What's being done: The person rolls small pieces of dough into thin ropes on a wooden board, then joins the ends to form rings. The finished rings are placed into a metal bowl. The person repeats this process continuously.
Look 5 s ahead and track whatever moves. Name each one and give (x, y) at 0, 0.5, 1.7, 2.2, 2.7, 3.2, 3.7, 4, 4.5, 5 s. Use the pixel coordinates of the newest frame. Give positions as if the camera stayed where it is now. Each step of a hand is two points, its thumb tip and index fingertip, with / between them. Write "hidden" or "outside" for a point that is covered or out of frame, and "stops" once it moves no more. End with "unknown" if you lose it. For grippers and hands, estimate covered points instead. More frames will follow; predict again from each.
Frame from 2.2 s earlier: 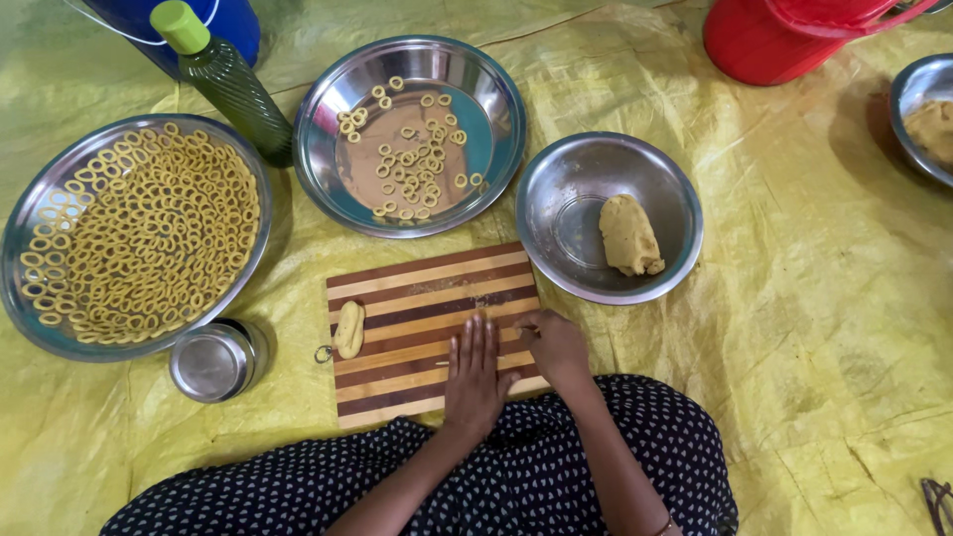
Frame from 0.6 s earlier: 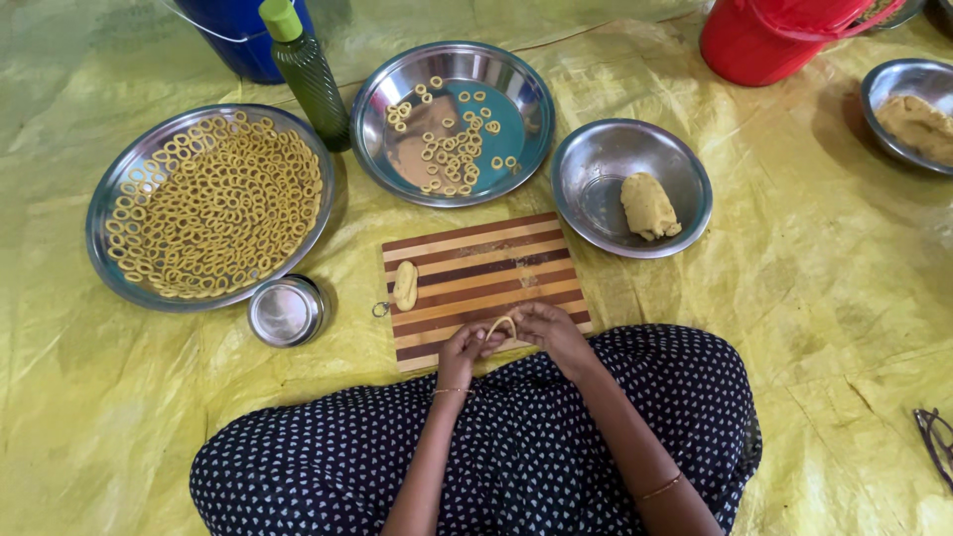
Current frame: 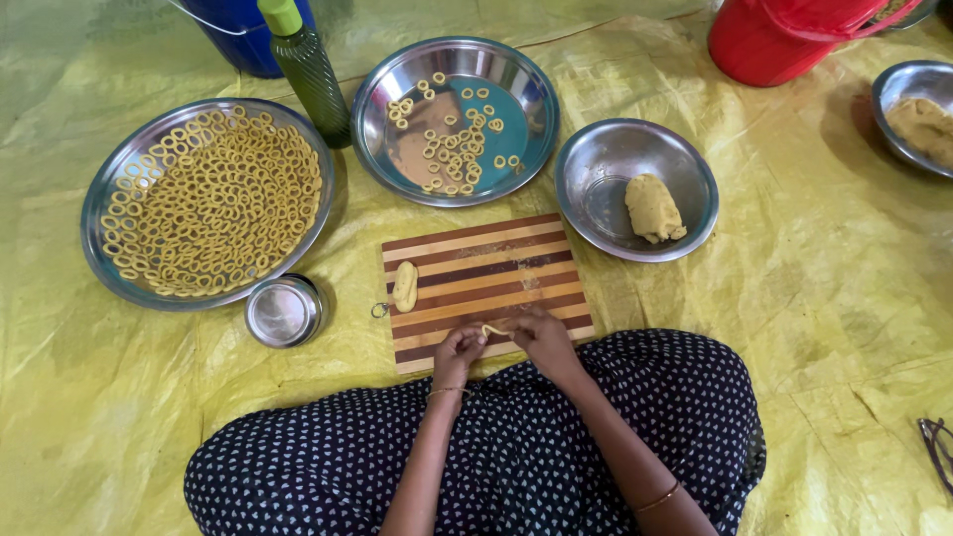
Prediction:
thin dough rope / ring: (493, 329) (492, 334) (483, 332) (485, 333) (489, 336) (485, 311) hidden hidden hidden hidden
left hand: (485, 339)/(486, 331) (490, 340)/(492, 333) (480, 335)/(483, 334) (475, 332)/(483, 333) (488, 340)/(490, 336) (463, 319)/(461, 324) (446, 322)/(451, 323) (453, 320)/(457, 322) (418, 294)/(390, 276) (420, 295)/(400, 274)
right hand: (513, 333)/(506, 323) (503, 342)/(504, 317) (529, 324)/(512, 296) (523, 329)/(509, 302) (503, 345)/(489, 331) (477, 311)/(476, 316) (494, 266)/(494, 253) (545, 332)/(544, 321) (538, 322)/(531, 310) (530, 323)/(521, 312)

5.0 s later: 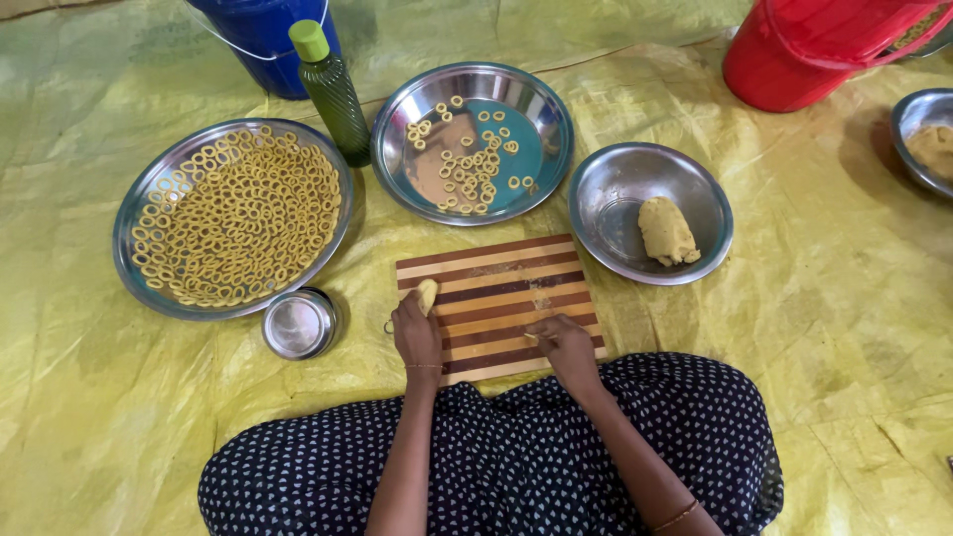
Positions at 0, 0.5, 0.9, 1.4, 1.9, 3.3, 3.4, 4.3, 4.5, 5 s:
oblong lump of yellow dough: (426, 298) (506, 358) (491, 378) (490, 373) (486, 371) (488, 368) (482, 370) (425, 324) stops
left hand: (432, 310)/(414, 289) (496, 364)/(504, 336) (504, 366)/(501, 337) (502, 359)/(500, 341) (496, 361)/(497, 344) (498, 354)/(497, 340) (492, 352)/(489, 338) (426, 345)/(414, 308) (434, 328)/(397, 310) (452, 326)/(418, 301)
right hand: (540, 342)/(532, 330) (521, 360)/(508, 324) (506, 378)/(493, 355) (501, 364)/(494, 349) (500, 373)/(488, 346) (517, 349)/(508, 333) (533, 337)/(523, 323) (551, 341)/(547, 330) (548, 342)/(544, 336) (555, 353)/(537, 331)

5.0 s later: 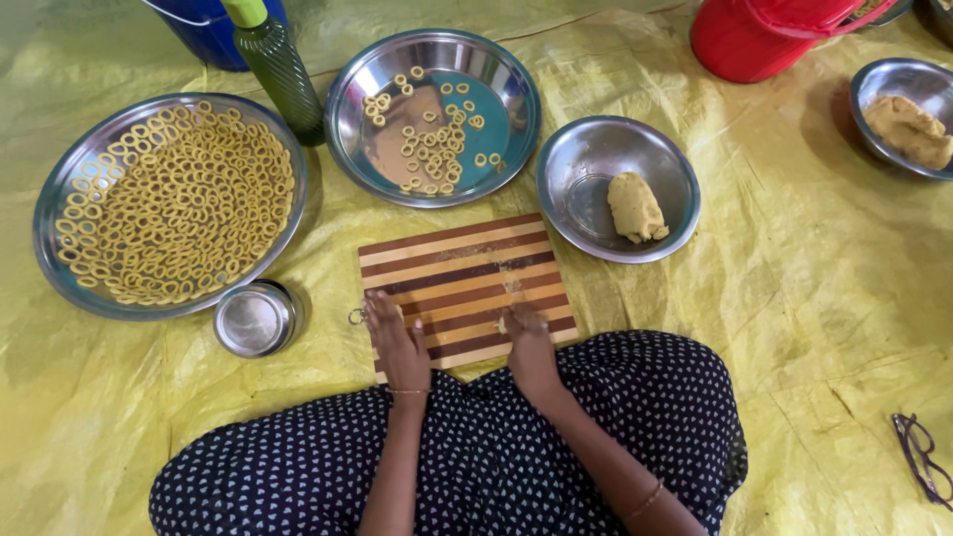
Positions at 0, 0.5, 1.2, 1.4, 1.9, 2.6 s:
left hand: (419, 315)/(381, 290) (477, 353)/(448, 308) (481, 354)/(448, 307) (478, 354)/(446, 305) (466, 366)/(448, 307) (464, 367)/(446, 303)
right hand: (526, 336)/(508, 314) (469, 303)/(495, 266) (467, 277)/(497, 244) (472, 330)/(497, 291) (465, 290)/(489, 253) (464, 267)/(491, 235)

